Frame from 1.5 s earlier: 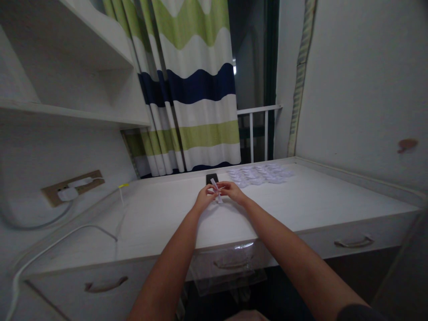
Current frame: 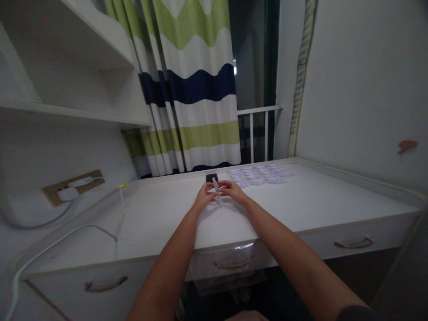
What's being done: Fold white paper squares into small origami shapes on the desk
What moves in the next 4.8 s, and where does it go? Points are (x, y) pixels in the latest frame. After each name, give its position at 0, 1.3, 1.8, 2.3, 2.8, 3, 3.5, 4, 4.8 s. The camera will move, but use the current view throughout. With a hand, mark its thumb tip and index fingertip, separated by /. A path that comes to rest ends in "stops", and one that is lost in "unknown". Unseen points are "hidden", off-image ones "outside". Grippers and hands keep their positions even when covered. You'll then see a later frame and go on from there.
white folded origami paper: (217, 189) (216, 192) (216, 190) (216, 190) (215, 189) (215, 191) (215, 193) (216, 194) (218, 198)
left hand: (220, 193)/(214, 187) (213, 194)/(215, 186) (214, 189)/(215, 185) (213, 189)/(215, 186) (214, 186)/(214, 187) (217, 189)/(212, 188) (219, 191)/(216, 190) (220, 193)/(216, 194) (222, 195)/(218, 197)

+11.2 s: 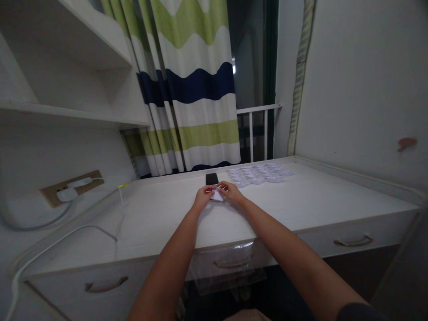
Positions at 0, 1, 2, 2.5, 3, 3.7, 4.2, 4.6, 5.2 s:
left hand: (215, 193)/(216, 190) (216, 189)/(213, 190) (219, 192)/(216, 190) (215, 189)/(213, 184) (215, 188)/(213, 183) (215, 187)/(213, 181) (214, 188)/(213, 187) stops

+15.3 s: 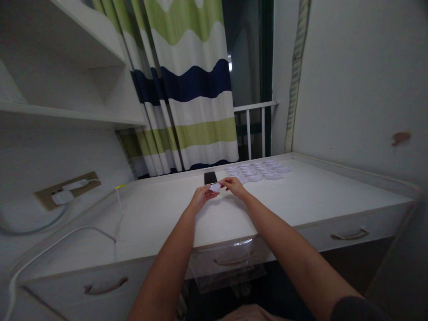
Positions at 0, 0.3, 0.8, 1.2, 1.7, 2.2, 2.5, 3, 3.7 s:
left hand: (211, 184)/(216, 187) (210, 184)/(215, 186) (218, 193)/(218, 187) (218, 193)/(216, 186) (217, 192)/(214, 185) (212, 190)/(213, 186) (212, 188)/(212, 185) (217, 190)/(215, 188) (221, 196)/(219, 195)
right hand: (219, 182)/(219, 185) (219, 182)/(220, 185) (218, 184)/(217, 184) (217, 189)/(216, 185) (217, 189)/(216, 185) (217, 187)/(214, 185) (217, 188)/(214, 186) stops

